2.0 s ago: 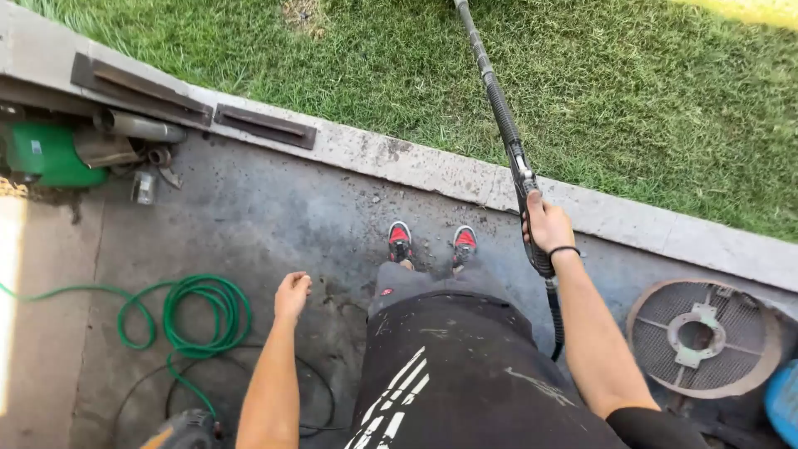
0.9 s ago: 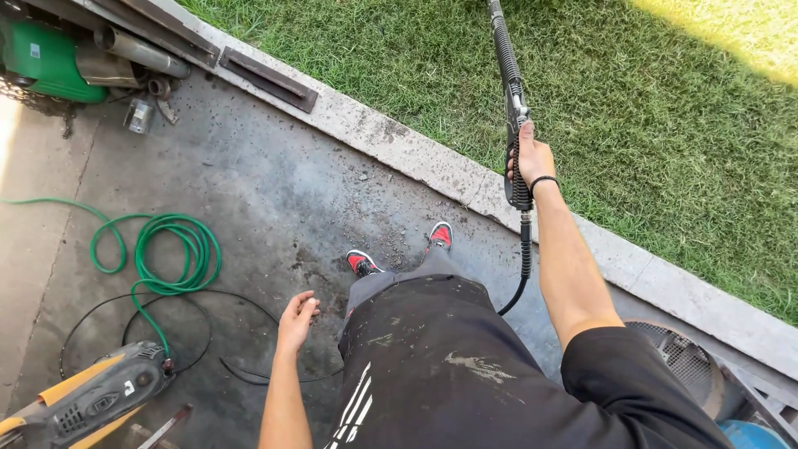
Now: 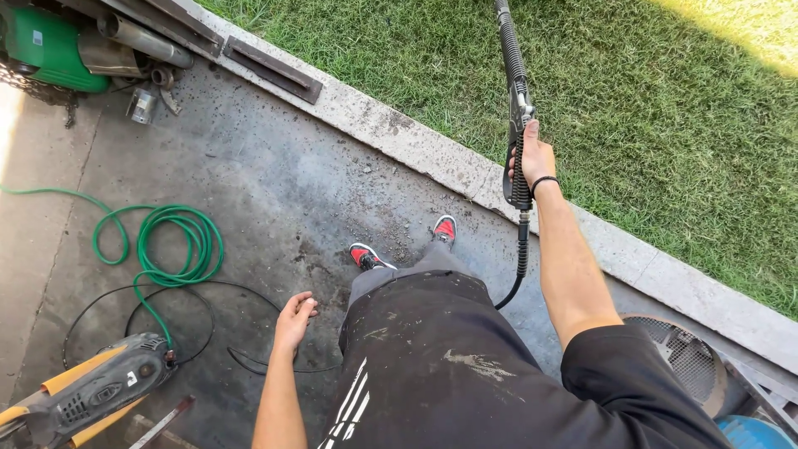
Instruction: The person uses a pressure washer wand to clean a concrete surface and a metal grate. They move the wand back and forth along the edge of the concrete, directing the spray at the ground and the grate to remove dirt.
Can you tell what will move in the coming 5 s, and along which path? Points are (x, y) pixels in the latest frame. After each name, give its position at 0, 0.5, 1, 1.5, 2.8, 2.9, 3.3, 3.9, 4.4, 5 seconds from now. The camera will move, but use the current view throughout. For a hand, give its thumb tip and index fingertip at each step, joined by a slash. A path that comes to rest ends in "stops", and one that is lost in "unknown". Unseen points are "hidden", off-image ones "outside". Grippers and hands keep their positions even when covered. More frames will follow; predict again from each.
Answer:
black pressure washer wand: (519, 100) (518, 100) (520, 72) (521, 73) (514, 43) (511, 42) (509, 47) (477, 150) (430, 230) (434, 210)
left hand: (311, 301)/(310, 295) (312, 304)/(311, 298) (303, 309)/(305, 304) (308, 306)/(310, 302) (325, 334)/(324, 332) (325, 334)/(324, 332) (319, 331)/(319, 328) (279, 280)/(283, 275) (246, 246)/(251, 243) (266, 268)/(271, 265)
right hand: (536, 121)/(511, 155) (538, 115)/(508, 149) (538, 73)/(515, 112) (538, 74)/(514, 112) (533, 4)/(510, 45) (529, 4)/(507, 46) (526, 4)/(504, 49) (488, 181)/(464, 203) (437, 279)/(411, 293) (446, 249)/(417, 265)

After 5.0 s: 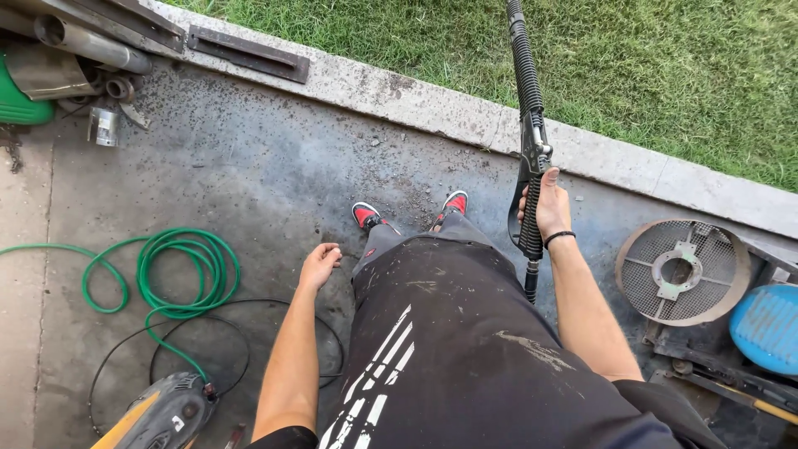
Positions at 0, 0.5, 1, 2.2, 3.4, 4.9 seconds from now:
black pressure washer wand: (532, 132) (523, 133) (501, 129) (520, 121) outside outside
left hand: (338, 251)/(338, 247) (342, 241)/(343, 238) (311, 242)/(312, 239) (332, 244)/(333, 241) (236, 222)/(239, 222) outside/(10, 12)
right hand: (557, 168)/(520, 197) (549, 170)/(516, 201) (528, 166)/(491, 196) (541, 152)/(509, 182) (432, 1)/(405, 45) outside

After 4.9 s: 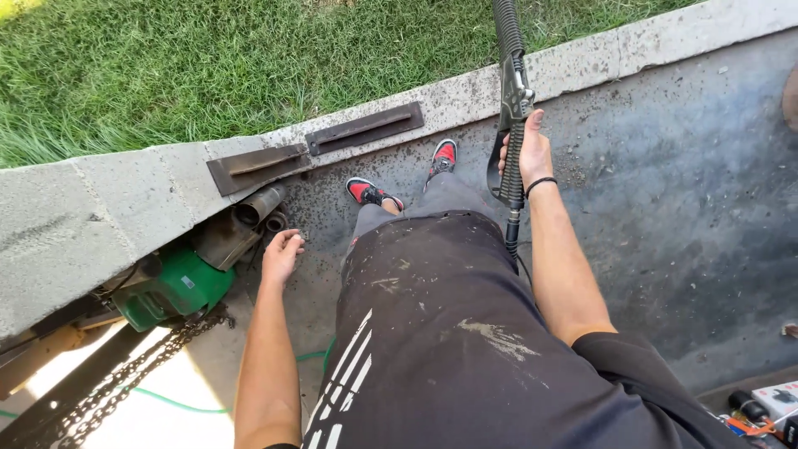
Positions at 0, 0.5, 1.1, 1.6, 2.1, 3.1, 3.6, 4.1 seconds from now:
black pressure washer wand: (515, 95) (545, 85) (538, 87) (557, 95) (550, 99) (558, 104) (554, 106) (547, 109)
left hand: (298, 237)/(298, 233) (343, 223)/(342, 218) (341, 215)/(339, 210) stops
right hand: (543, 110)/(503, 145) (573, 104)/(531, 139) (567, 108)/(524, 143) (584, 116)/(539, 148) (578, 120)/(534, 152) (584, 126)/(537, 155) (581, 128)/(536, 157) (572, 133)/(529, 161)

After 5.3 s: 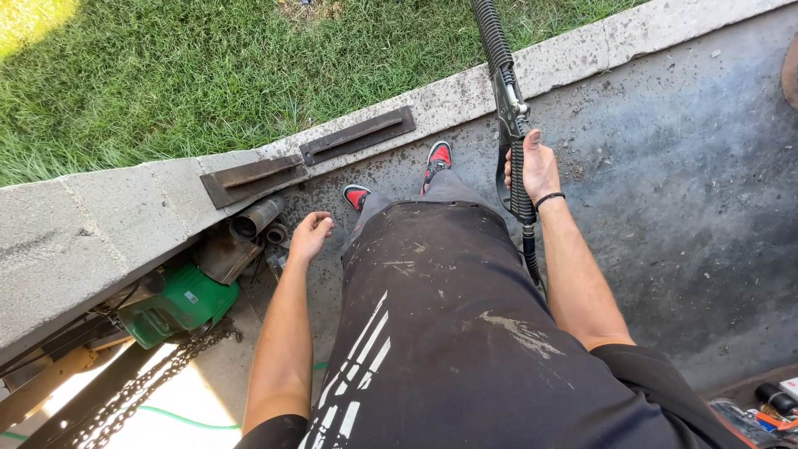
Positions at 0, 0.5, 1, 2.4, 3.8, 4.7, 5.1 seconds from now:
black pressure washer wand: (510, 106) (506, 104) (507, 104) (447, 68) (347, 64) (345, 51) (344, 58)
left hand: (330, 222)/(330, 217) (330, 222)/(329, 217) (329, 220)/(329, 215) (304, 227)/(306, 222) (236, 151)/(240, 148) (224, 144)/(229, 142) (224, 146)/(229, 143)
right hand: (537, 128)/(506, 161) (530, 125)/(502, 159) (534, 124)/(504, 158) (463, 86)/(448, 126) (360, 93)/(351, 131) (355, 76)/(347, 114) (355, 83)/(348, 121)

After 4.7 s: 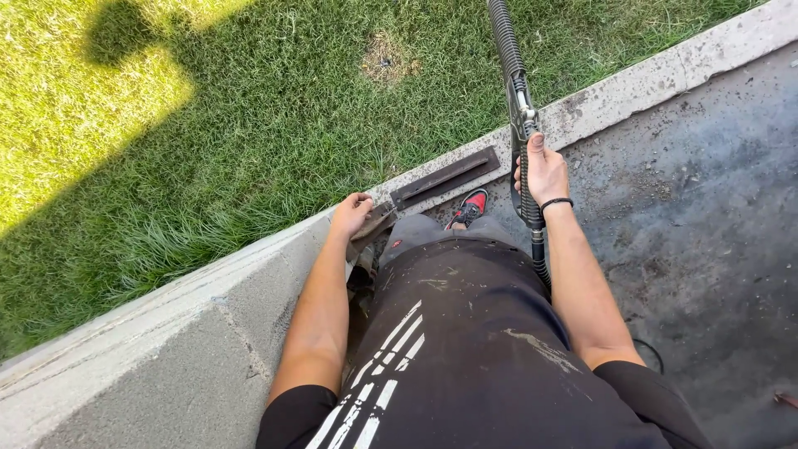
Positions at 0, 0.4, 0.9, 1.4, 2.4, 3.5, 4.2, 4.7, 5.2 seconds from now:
black pressure washer wand: (521, 110) (520, 116) (519, 118) (526, 119) (510, 121) (430, 62) (339, 64) stops
left hand: (372, 201)/(371, 198) (373, 203)/(372, 199) (374, 202)/(372, 198) (374, 203)/(373, 199) (372, 202)/(371, 199) (378, 196)/(379, 195) (311, 138)/(331, 123) (315, 139)/(330, 125) (324, 140)/(334, 127)
right hand: (537, 131)/(515, 165) (536, 137)/(516, 171) (533, 138)/(515, 174) (541, 140)/(520, 174) (523, 139)/(510, 175) (442, 2)/(423, 45) (350, 13)/(334, 55) (348, 12)/(336, 52) (354, 15)/(341, 57)

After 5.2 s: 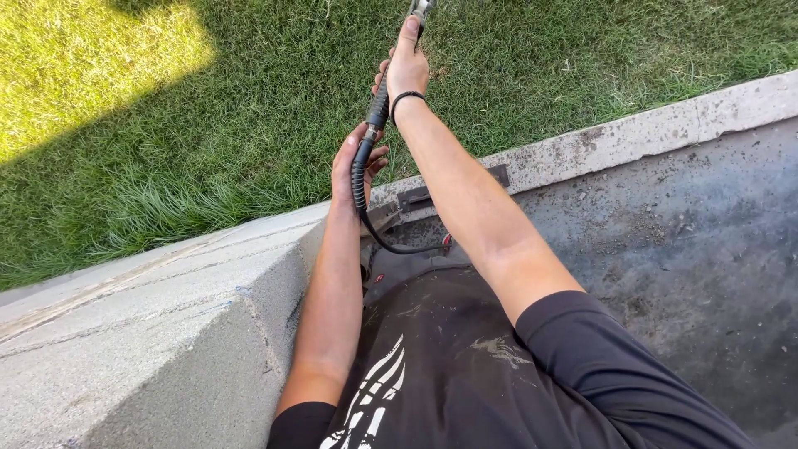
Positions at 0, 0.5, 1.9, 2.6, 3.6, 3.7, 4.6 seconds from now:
black pressure washer wand: (393, 65) (389, 66) (409, 68) (433, 76) (478, 80) (480, 79) (471, 81)
left hand: (357, 137)/(366, 124) (353, 136)/(364, 124) (364, 134)/(375, 130) (386, 142)/(399, 143) (421, 157)/(432, 157) stops
right hand: (413, 19)/(388, 57) (408, 17)/(385, 56) (435, 30)/(400, 63) (455, 45)/(423, 78) (502, 71)/(462, 96) (502, 73)/(462, 98) (494, 71)/(454, 96)

